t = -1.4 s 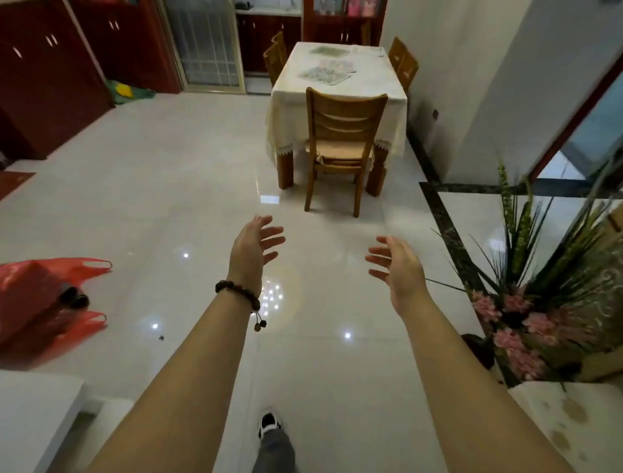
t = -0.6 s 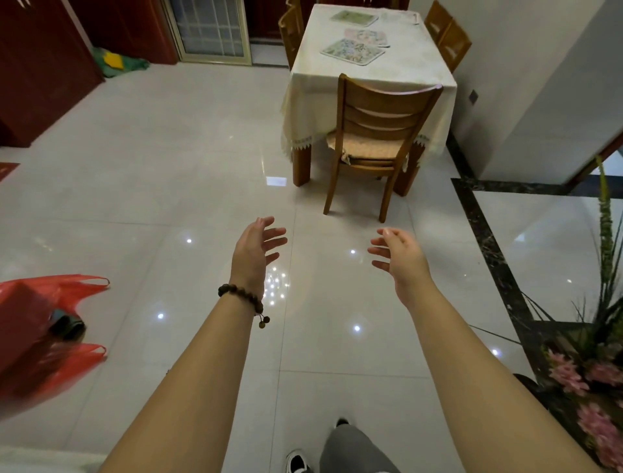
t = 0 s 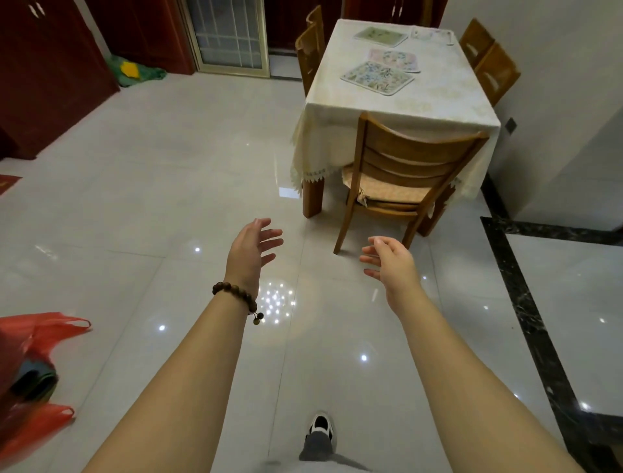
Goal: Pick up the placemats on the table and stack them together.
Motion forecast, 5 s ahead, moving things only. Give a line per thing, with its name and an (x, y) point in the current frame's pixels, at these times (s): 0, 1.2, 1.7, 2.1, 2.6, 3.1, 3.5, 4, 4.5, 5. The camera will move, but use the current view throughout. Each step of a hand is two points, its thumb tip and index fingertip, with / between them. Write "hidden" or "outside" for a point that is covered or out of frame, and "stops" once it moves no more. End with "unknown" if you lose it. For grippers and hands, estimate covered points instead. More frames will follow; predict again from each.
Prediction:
wildflower BEAUTIFUL placemat: (378, 78) (378, 78) (378, 78) (378, 78) (378, 78) (378, 78) (376, 76) (376, 81) (391, 51) (397, 55)
left hand: (259, 222)/(273, 222) (210, 90)/(219, 94) (250, 59)/(257, 64) (286, 42)/(291, 47) (328, 31)/(331, 36) (351, 34)/(354, 42) (358, 54)/(358, 59) (354, 61)/(355, 63) (360, 47)/(363, 43) (368, 54)/(369, 53)
right hand: (377, 239)/(368, 240) (279, 102)/(275, 104) (305, 74)/(302, 76) (331, 61)/(330, 64) (363, 51)/(362, 55) (383, 58)/(381, 59) (402, 72)/(401, 71) (398, 81)/(400, 84) (415, 54)/(417, 52) (420, 57)/(424, 57)

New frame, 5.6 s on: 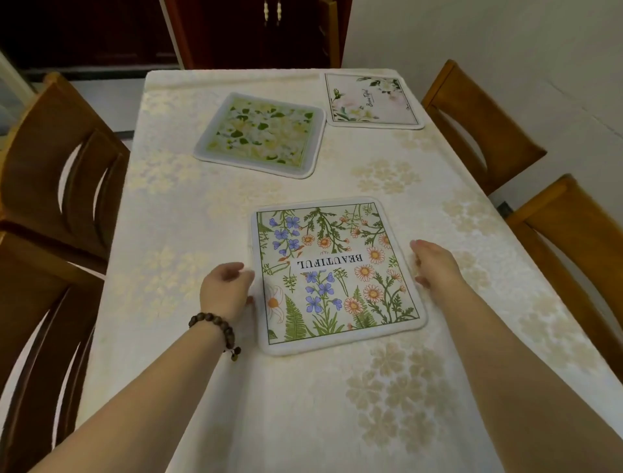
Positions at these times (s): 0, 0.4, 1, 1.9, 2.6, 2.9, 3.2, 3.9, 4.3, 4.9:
wildflower BEAUTIFUL placemat: (332, 268) (334, 269) (318, 291) outside outside outside outside (8, 35) (123, 55) (220, 90)
left hand: (250, 270)/(244, 266) (256, 276)/(248, 266) (216, 306)/(216, 286) outside outside outside outside outside (93, 30)/(103, 23) (210, 60)/(222, 56)
right hand: (411, 243)/(413, 244) (404, 261)/(399, 261) (412, 298)/(402, 279) outside outside outside outside (70, 67)/(77, 57) (148, 91)/(160, 85) (222, 129)/(234, 125)

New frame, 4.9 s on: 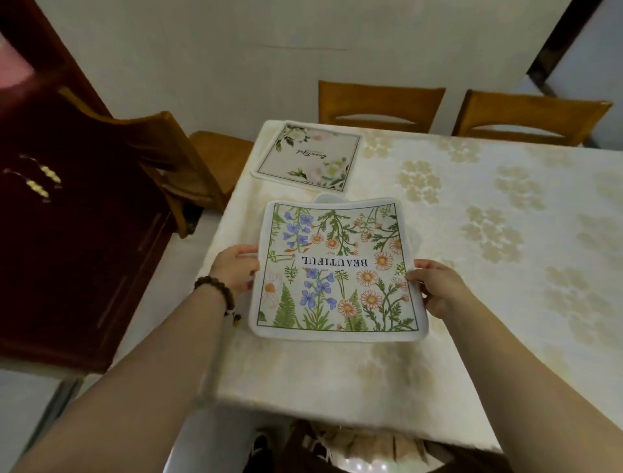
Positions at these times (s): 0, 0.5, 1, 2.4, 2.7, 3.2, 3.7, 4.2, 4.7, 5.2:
wildflower BEAUTIFUL placemat: (336, 267) (347, 256) (346, 257) (112, 276) (59, 271) (130, 215) (229, 164) (285, 142) (303, 153) (303, 153)
green leaf-patterned placemat: (331, 198) (331, 198) (331, 198) (160, 348) (91, 347) (138, 281) (212, 218) (263, 177) (285, 176) (284, 176)
white rose placemat with cursive lettering: (310, 155) (310, 155) (310, 155) (310, 155) (310, 155) (310, 155) (310, 155) (310, 155) (310, 155) (261, 179)
left hand: (259, 267)/(262, 250) (283, 246)/(287, 236) (289, 231)/(287, 225) (26, 302)/(27, 292) outside (65, 210)/(72, 205) (189, 142)/(194, 140) (256, 124)/(261, 127) (279, 133)/(278, 133) (279, 128)/(284, 125)
right hand: (408, 281)/(404, 267) (405, 280)/(407, 270) (403, 257)/(403, 269) (182, 250)/(179, 245) (132, 250)/(132, 246) (186, 212)/(195, 211) (269, 179)/(274, 178) (317, 151)/(321, 151) (340, 162)/(340, 169) (342, 149)/(356, 165)

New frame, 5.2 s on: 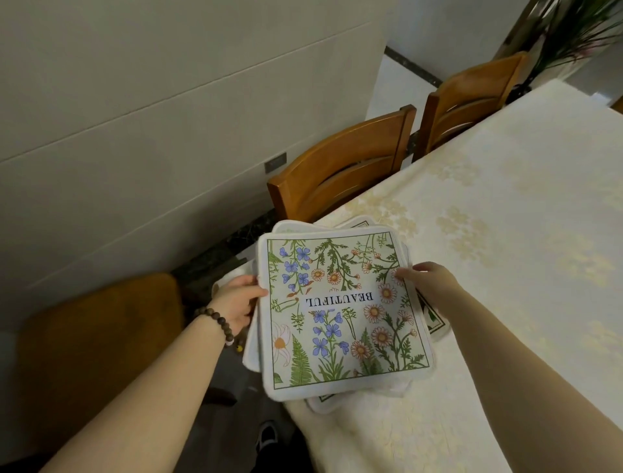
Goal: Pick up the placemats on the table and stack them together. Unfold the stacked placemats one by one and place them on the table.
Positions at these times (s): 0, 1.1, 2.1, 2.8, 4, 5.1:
wildflower BEAUTIFUL placemat: (342, 306) (420, 382) outside outside outside outside
green leaf-patterned placemat: (391, 389) outside outside outside outside outside
white rose placemat with cursive lettering: (331, 401) (327, 450) outside outside outside outside
left hand: (267, 292)/(270, 281) (351, 314)/(360, 294) outside/(595, 449) (591, 433)/(583, 405) outside outside
right hand: (396, 270)/(411, 271) (513, 436)/(535, 418) outside outside outside unknown

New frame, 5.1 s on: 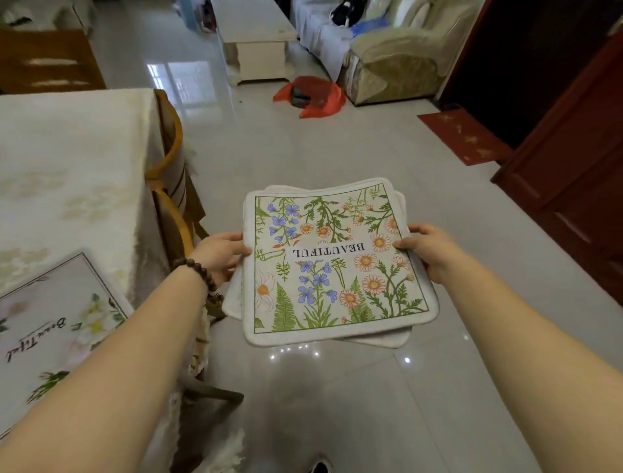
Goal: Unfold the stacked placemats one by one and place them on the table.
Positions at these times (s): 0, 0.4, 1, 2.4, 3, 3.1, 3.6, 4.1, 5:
wildflower BEAUTIFUL placemat: (332, 257) (319, 205) (288, 125) (73, 134) (71, 159) (70, 156) (66, 149) (79, 107) (179, 39)
green leaf-patterned placemat: (386, 339) (367, 270) (334, 172) (145, 139) (141, 160) (98, 208) stops
left hand: (250, 251)/(253, 235) (254, 203)/(255, 194) (234, 129)/(234, 124) (48, 169)/(25, 171) (46, 188)/(35, 197) (45, 188)/(35, 193) (40, 185)/(29, 184) (38, 134)/(28, 132) (142, 48)/(140, 42)
right hand: (394, 246)/(397, 233) (366, 191)/(368, 183) (321, 109)/(322, 104) (74, 106)/(62, 101) (57, 129)/(61, 135) (57, 129)/(65, 132) (68, 122)/(62, 121) (95, 80)/(90, 78) (201, 27)/(198, 23)

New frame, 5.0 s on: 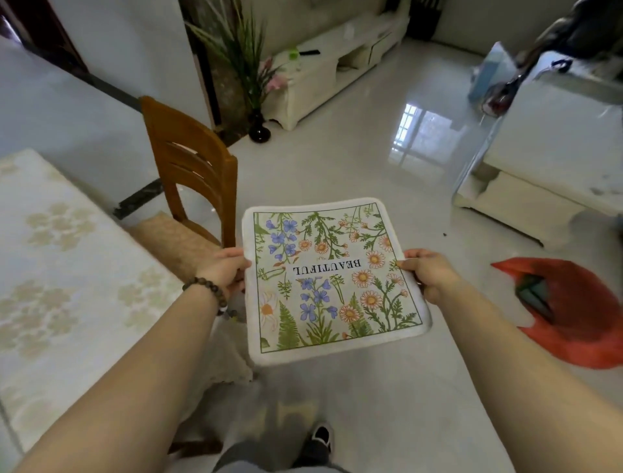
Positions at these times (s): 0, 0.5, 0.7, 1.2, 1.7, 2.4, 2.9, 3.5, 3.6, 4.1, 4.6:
wildflower BEAUTIFUL placemat: (329, 275) (348, 213) (341, 177) (298, 120) (243, 80) (119, 62) (21, 82) outside outside outside outside
left hand: (249, 263)/(253, 254) (285, 206)/(284, 200) (283, 175)/(282, 170) (250, 119)/(248, 117) (203, 85)/(200, 85) (84, 77)/(81, 76) outside outside outside outside outside
right hand: (398, 265)/(397, 258) (402, 202)/(403, 196) (388, 165)/(387, 160) (333, 109)/(331, 106) (267, 66)/(263, 65) (134, 43)/(130, 43) (19, 59)/(14, 59) outside outside outside outside

